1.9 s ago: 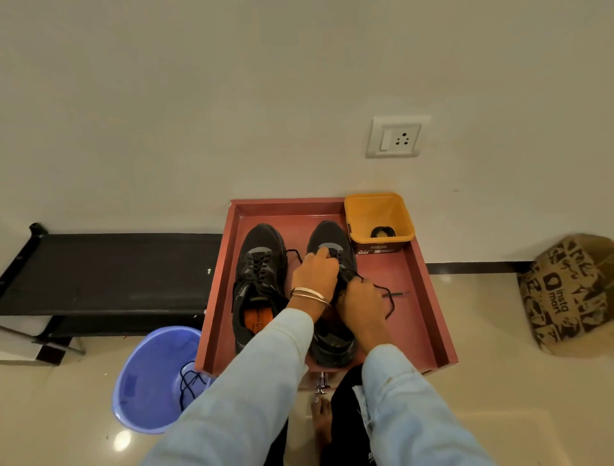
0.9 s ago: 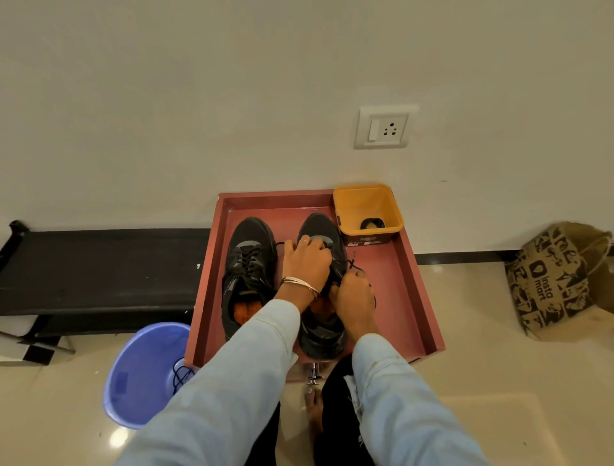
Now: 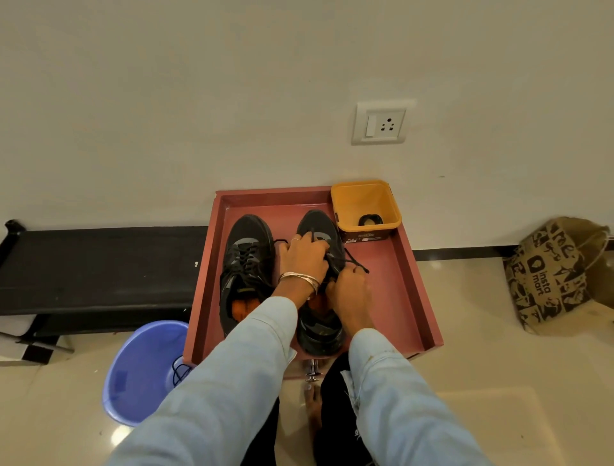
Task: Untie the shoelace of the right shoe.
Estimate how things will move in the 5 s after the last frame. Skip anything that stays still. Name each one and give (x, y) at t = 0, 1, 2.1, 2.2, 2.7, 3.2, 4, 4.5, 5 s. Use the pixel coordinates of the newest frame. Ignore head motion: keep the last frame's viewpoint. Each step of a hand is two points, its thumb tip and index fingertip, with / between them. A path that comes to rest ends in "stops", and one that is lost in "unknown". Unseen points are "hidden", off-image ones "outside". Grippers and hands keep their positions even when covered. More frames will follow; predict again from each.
black shoelace: (332, 256) (315, 243) (327, 255) (329, 254) (296, 241) (284, 251) (308, 253) (325, 246) (331, 244)
left hand: (323, 256)/(325, 243) (314, 238)/(314, 227) (325, 258)/(326, 244) (322, 253)/(321, 243) (316, 243)/(311, 247) (264, 243)/(254, 205) (299, 275)/(294, 272) stops
right hand: (336, 279)/(345, 269) (335, 278)/(345, 273) (334, 280)/(344, 274) (334, 281)/(344, 275) (333, 278)/(344, 274) (323, 284)/(338, 269) (319, 251)/(318, 242) (333, 247)/(330, 236) (351, 239)/(342, 235)

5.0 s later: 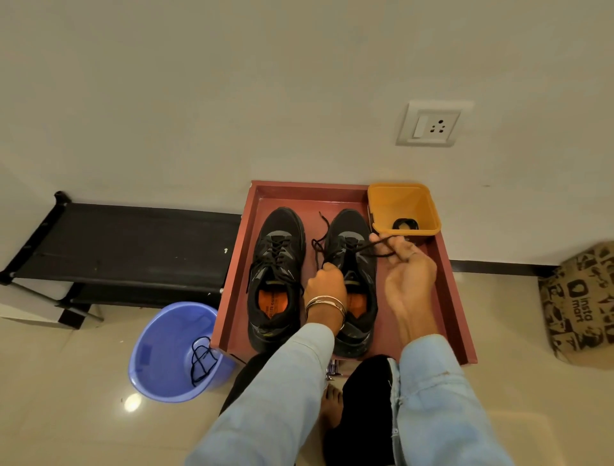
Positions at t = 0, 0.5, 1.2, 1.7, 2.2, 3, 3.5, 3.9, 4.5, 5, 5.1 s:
black shoelace: (369, 246) (344, 253) (348, 252) (370, 262) (395, 273) (361, 258) (361, 253) (362, 250) (329, 237) (369, 255) (358, 249)
left hand: (331, 276)/(325, 270) (332, 276)/(324, 269) (332, 277)/(325, 269) (334, 277)/(325, 266) (332, 279)/(325, 252) (348, 249)/(351, 244) (347, 236)/(340, 230) (354, 249)/(354, 238) (317, 223)/(317, 213) (357, 244)/(356, 235) (351, 234)/(343, 234)
right hand: (391, 242)/(382, 237) (350, 256)/(348, 253) (349, 259)/(350, 254) unknown

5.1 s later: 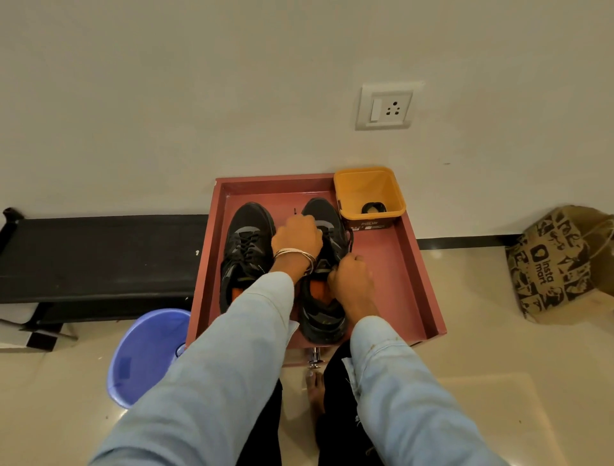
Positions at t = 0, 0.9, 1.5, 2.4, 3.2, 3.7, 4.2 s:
black shoelace: (325, 236) (333, 242) (289, 207) (304, 239) (317, 235) stops
left hand: (316, 222)/(309, 223) (321, 233)/(317, 223) (290, 210)/(291, 199) (287, 226)/(293, 233) (299, 239)/(291, 226) (306, 259)/(298, 248) (303, 260)/(294, 246)
right hand: (339, 269)/(348, 262) (336, 270)/(346, 259) (337, 267)/(346, 261) (337, 266)/(346, 261) (321, 239)/(320, 229) (321, 231)/(323, 229) (323, 236)/(324, 221)

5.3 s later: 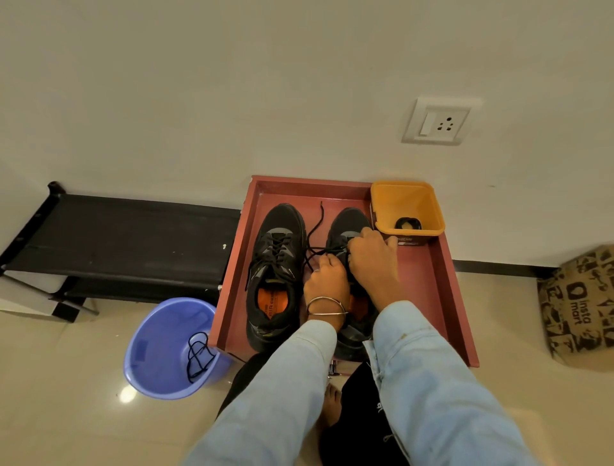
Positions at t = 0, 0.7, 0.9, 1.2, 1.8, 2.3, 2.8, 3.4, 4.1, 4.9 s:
black shoelace: (339, 251) (348, 249) (345, 250) (373, 248) (362, 251) (406, 267) (389, 260) (374, 255) (378, 249) (366, 246)
left hand: (333, 270)/(326, 252) (334, 269)/(326, 252) (334, 269)/(327, 254) (334, 269)/(326, 254) (333, 268)/(327, 253) (334, 269)/(327, 253) (352, 254)/(336, 258) (357, 240)/(356, 230) (355, 242)/(357, 235) (358, 244)/(361, 234)
right hand: (355, 246)/(353, 244) (356, 249)/(357, 247) (354, 255)/(356, 251) (394, 235)/(391, 232) (359, 250)/(363, 248) (423, 301)/(420, 280) (402, 256)/(400, 255) (364, 278)/(377, 269) stops

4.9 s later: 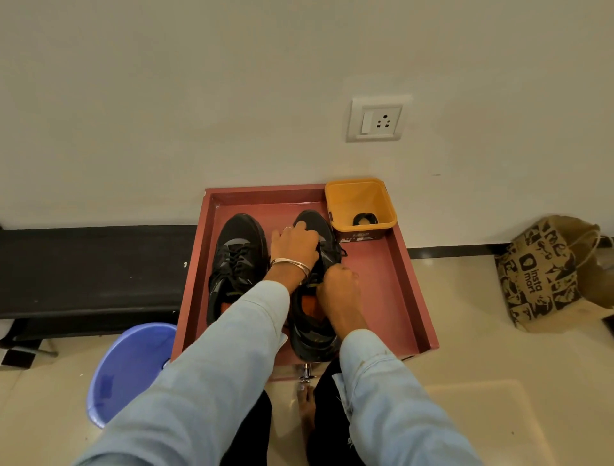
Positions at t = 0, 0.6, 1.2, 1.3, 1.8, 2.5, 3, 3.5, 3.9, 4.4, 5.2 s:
black shoelace: (322, 246) (282, 243) (325, 245) (322, 244) (281, 224) (291, 248) (318, 251) (318, 246) (283, 257) (303, 246) (298, 245)
left hand: (314, 245)/(317, 235) (257, 225)/(257, 236) (311, 239)/(312, 233) (313, 238)/(309, 231) (263, 221)/(271, 209) (278, 225)/(269, 230) (314, 244)/(315, 233) (312, 235)/(310, 235) (278, 237)/(260, 227) (306, 269)/(294, 257) (299, 286)/(294, 275)
right hand: (327, 279)/(336, 271) (325, 280)/(339, 272) (327, 280)/(337, 271) (327, 280)/(337, 271) (326, 280)/(339, 270) (326, 280)/(339, 271) (324, 281)/(338, 272) (322, 280)/(337, 270) (324, 283)/(335, 274) (312, 253)/(308, 243) (314, 242)/(312, 231)

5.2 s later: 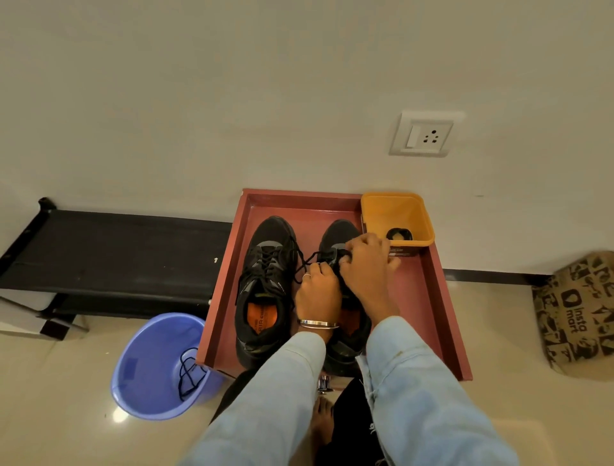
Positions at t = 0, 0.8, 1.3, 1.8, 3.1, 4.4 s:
black shoelace: (332, 255) (341, 256) (368, 255) (332, 255) (360, 256) (353, 247)
left hand: (328, 296)/(324, 284) (329, 292)/(324, 281) (330, 290)/(324, 280) (329, 294)/(324, 281) (329, 292)/(322, 282) (328, 284)/(319, 269)
right hand: (348, 254)/(348, 241) (351, 253)/(351, 249) (400, 247)/(393, 241) (340, 258)/(343, 255) (375, 258)/(368, 266) (349, 248)/(352, 261)

